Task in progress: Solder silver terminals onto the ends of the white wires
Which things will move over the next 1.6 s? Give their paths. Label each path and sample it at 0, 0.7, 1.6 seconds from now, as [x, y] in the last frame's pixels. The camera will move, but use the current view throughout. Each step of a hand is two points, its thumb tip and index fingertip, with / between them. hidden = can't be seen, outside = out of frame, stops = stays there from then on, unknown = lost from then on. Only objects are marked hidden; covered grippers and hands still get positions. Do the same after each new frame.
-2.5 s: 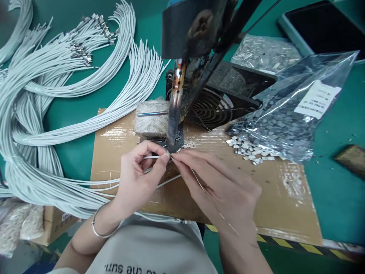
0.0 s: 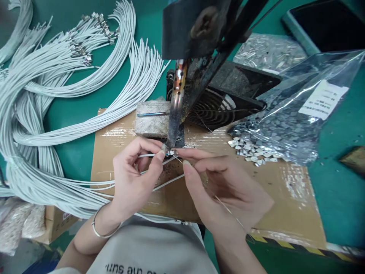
white wire with silver terminal: [148, 155] [158, 185] outside
thin solder wire: [217, 198] [225, 215] outside
left hand: [165, 150]/[164, 157] [176, 178]/[173, 181] [167, 272]/outside
right hand: [184, 167]/[189, 175] [190, 170]/[185, 182] outside

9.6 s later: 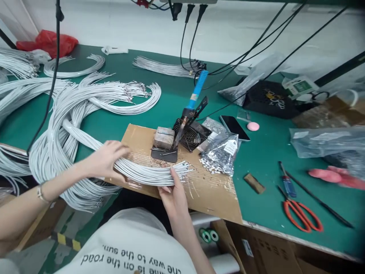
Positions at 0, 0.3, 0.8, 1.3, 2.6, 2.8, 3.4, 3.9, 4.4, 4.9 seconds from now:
bundle of white wires: [117, 162] [128, 152] [121, 151] [116, 147] [112, 151] stops
single white wire: hidden hidden hidden hidden hidden hidden hidden hidden [143, 182] [162, 182]
left hand: [127, 175]/[130, 152] [149, 162]/[145, 159] [154, 178]/[151, 164] [158, 166]/[149, 161] [156, 161]/[154, 160] [148, 164]/[149, 157] [143, 160]/[144, 160] [144, 159]/[142, 158] [154, 182]/[156, 180] [156, 182]/[161, 183]
right hand: [171, 165]/[166, 162] [172, 168]/[173, 168] [181, 166]/[177, 170] [283, 163]/[252, 155] [241, 131]/[241, 139] [237, 131]/[236, 136] [198, 175]/[190, 169] [225, 183]/[208, 173] [231, 183]/[212, 179] [237, 203]/[217, 192]

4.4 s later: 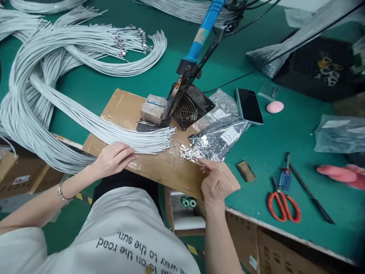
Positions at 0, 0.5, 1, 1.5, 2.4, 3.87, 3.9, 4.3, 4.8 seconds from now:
thin solder wire: hidden hidden [165, 183] [163, 176] [159, 168] [167, 165] [167, 165] stops
single white wire: [121, 155] [138, 158] [135, 154] [139, 151] [137, 153] [136, 148] stops
left hand: [134, 157]/[135, 155] [132, 158]/[136, 159] [153, 159]/[140, 162] [154, 153]/[144, 158] [150, 150]/[142, 159] [150, 150]/[141, 152] [150, 150]/[141, 152] [150, 153]/[141, 154] [151, 153]/[142, 155]
right hand: [216, 168]/[198, 161] [215, 189]/[198, 174] [158, 168]/[137, 170] [156, 169]/[137, 168] [167, 145]/[166, 155] [151, 154]/[148, 148] [151, 154]/[148, 148] [150, 156]/[148, 150] [152, 156]/[148, 153]

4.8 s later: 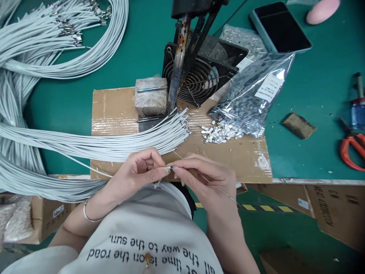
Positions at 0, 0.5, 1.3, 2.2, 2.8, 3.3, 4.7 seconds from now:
thin solder wire: [206, 180] [208, 177] [209, 180] [213, 178] [198, 189] [209, 182] [216, 155]
single white wire: [151, 169] [153, 167] [152, 163] [152, 166] [152, 164] [149, 161] [145, 146]
small silver terminal: [171, 167] [174, 162] [173, 160] [172, 164] [171, 159] [169, 161] [161, 144]
left hand: [172, 168]/[161, 173] [174, 163]/[167, 172] [170, 160]/[162, 166] [169, 163]/[161, 171] [169, 157]/[163, 168] [166, 161]/[162, 163] [162, 141]/[158, 147]
right hand: [174, 168]/[169, 169] [178, 162]/[172, 164] [175, 162]/[172, 159] [174, 167]/[171, 170] [170, 162]/[168, 162] [177, 155]/[172, 168] [183, 141]/[184, 141]

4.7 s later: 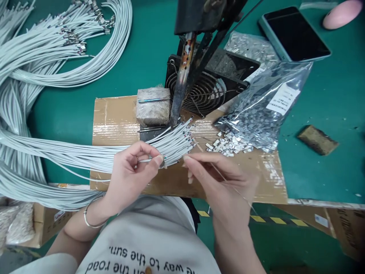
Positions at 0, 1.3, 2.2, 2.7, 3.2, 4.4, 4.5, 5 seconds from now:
thin solder wire: [224, 177] [222, 172] [214, 175] [223, 191] [217, 181] [216, 162] stops
single white wire: [145, 161] [145, 158] [151, 160] [151, 154] [150, 145] [151, 135] stops
small silver terminal: [162, 160] [162, 159] [172, 157] [172, 153] [172, 140] [173, 128] stops
left hand: [163, 156]/[159, 162] [162, 154]/[159, 159] [167, 159]/[166, 162] [167, 154]/[166, 157] [166, 141]/[164, 145] [168, 132]/[165, 133] stops
right hand: [186, 157]/[187, 158] [191, 157]/[190, 151] [177, 155]/[173, 154] [202, 152]/[192, 133] [187, 157]/[192, 162] [187, 139]/[192, 146] stops

